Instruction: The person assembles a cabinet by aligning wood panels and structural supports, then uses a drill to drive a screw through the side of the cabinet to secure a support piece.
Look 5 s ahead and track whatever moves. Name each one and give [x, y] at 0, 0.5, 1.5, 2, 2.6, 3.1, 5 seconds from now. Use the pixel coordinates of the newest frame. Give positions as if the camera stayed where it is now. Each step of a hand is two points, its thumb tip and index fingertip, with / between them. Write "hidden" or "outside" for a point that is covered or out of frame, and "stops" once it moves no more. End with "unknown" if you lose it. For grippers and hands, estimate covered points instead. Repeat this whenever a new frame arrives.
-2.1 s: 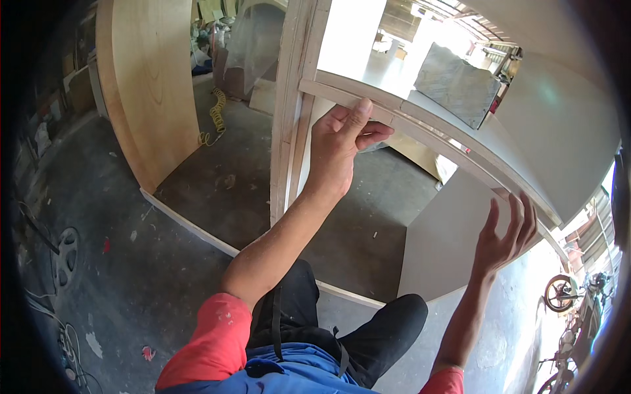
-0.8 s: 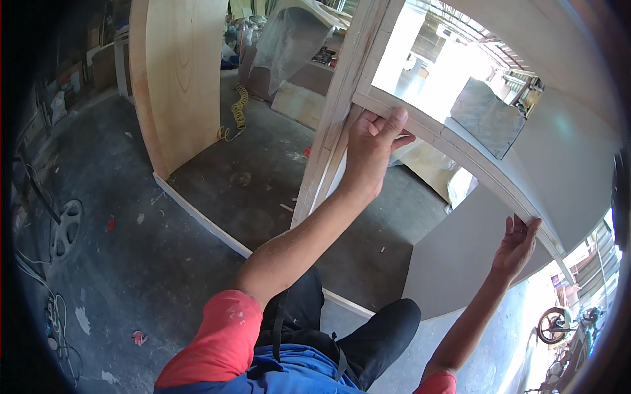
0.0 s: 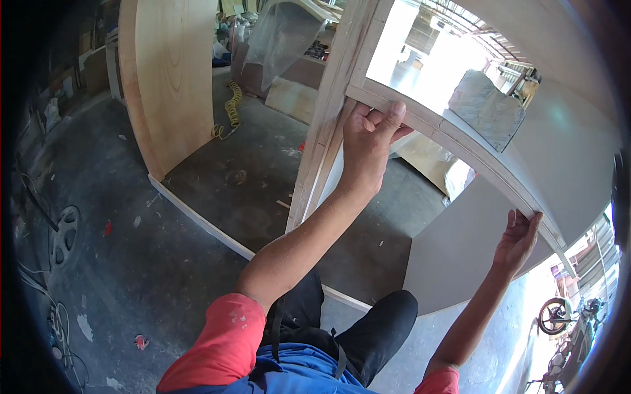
long thin wooden strip: [478, 163] [479, 175] [520, 210] [515, 201] [507, 194] [502, 190] [391, 93]
left hand: [403, 100]/[400, 92] [403, 130]/[403, 132] [479, 171]/[519, 175] [474, 164]/[515, 168] [472, 228]/[488, 216] [474, 154]/[469, 141] [386, 84]/[396, 65]
right hand: [538, 215]/[533, 203] [534, 207]/[517, 206] [544, 251]/[561, 253] [505, 197]/[537, 184] [504, 194]/[527, 186] [510, 198]/[533, 189] unknown

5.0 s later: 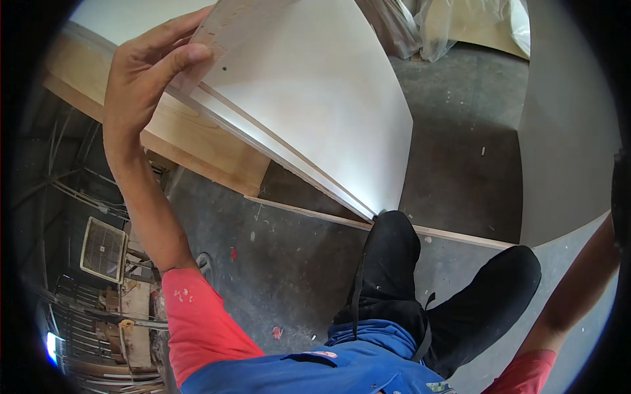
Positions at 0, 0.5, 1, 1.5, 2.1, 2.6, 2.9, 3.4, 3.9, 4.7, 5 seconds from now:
long thin wooden strip: [237, 34] [227, 29] outside outside outside outside outside outside outside outside outside
left hand: [203, 50]/[211, 16] [199, 56]/[194, 24] [250, 66]/[245, 39] [233, 47]/[249, 32] [225, 56]/[238, 43] [238, 59]/[247, 47] [243, 53]/[250, 43] [244, 51]/[254, 42] [359, 27]/outside [349, 11]/outside [355, 10]/outside

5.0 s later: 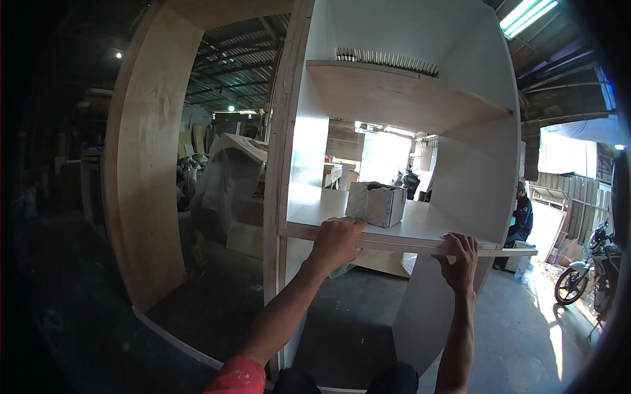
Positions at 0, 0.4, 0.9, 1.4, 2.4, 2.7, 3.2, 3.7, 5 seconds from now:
left hand: [356, 243]/[362, 224] [355, 245]/[360, 226] [345, 237]/[355, 218] [339, 239]/[354, 215] [332, 235]/[349, 212] stops

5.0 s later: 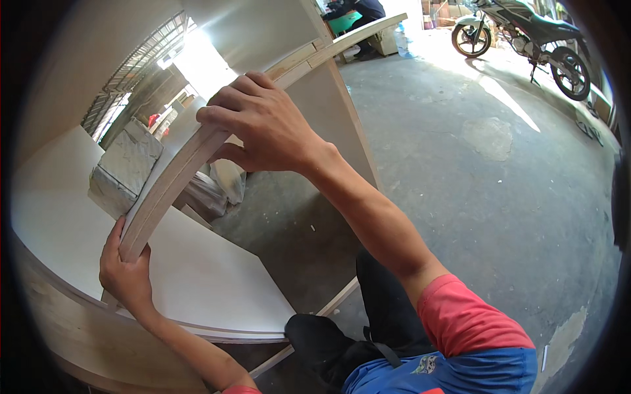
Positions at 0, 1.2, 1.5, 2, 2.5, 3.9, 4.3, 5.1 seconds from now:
left hand: [139, 243]/[121, 215] [148, 244]/[124, 217] [154, 231]/[132, 214] [162, 217]/[144, 204] [168, 213]/[146, 202] [162, 217]/[142, 204] [167, 217]/[142, 204] [169, 215]/[144, 203]
right hand: [219, 149]/[203, 119] [227, 144]/[214, 113] [236, 138]/[222, 109] [243, 130]/[230, 99] [247, 128]/[232, 96] stops

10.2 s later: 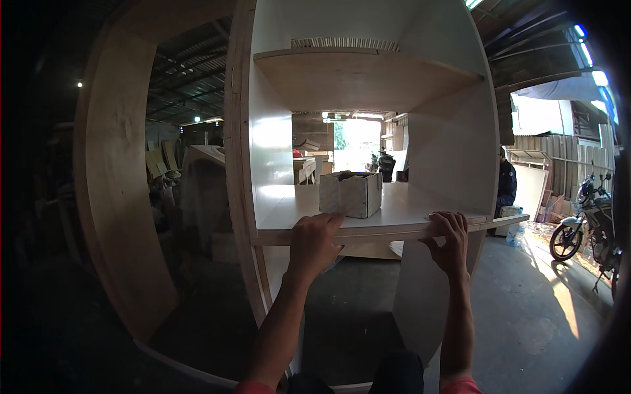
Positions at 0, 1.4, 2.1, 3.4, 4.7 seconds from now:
long thin wooden strip: [392, 236] [390, 237] [383, 232] [383, 232] [378, 234]
right hand: [422, 236]/[433, 213] [429, 233]/[434, 210] stops

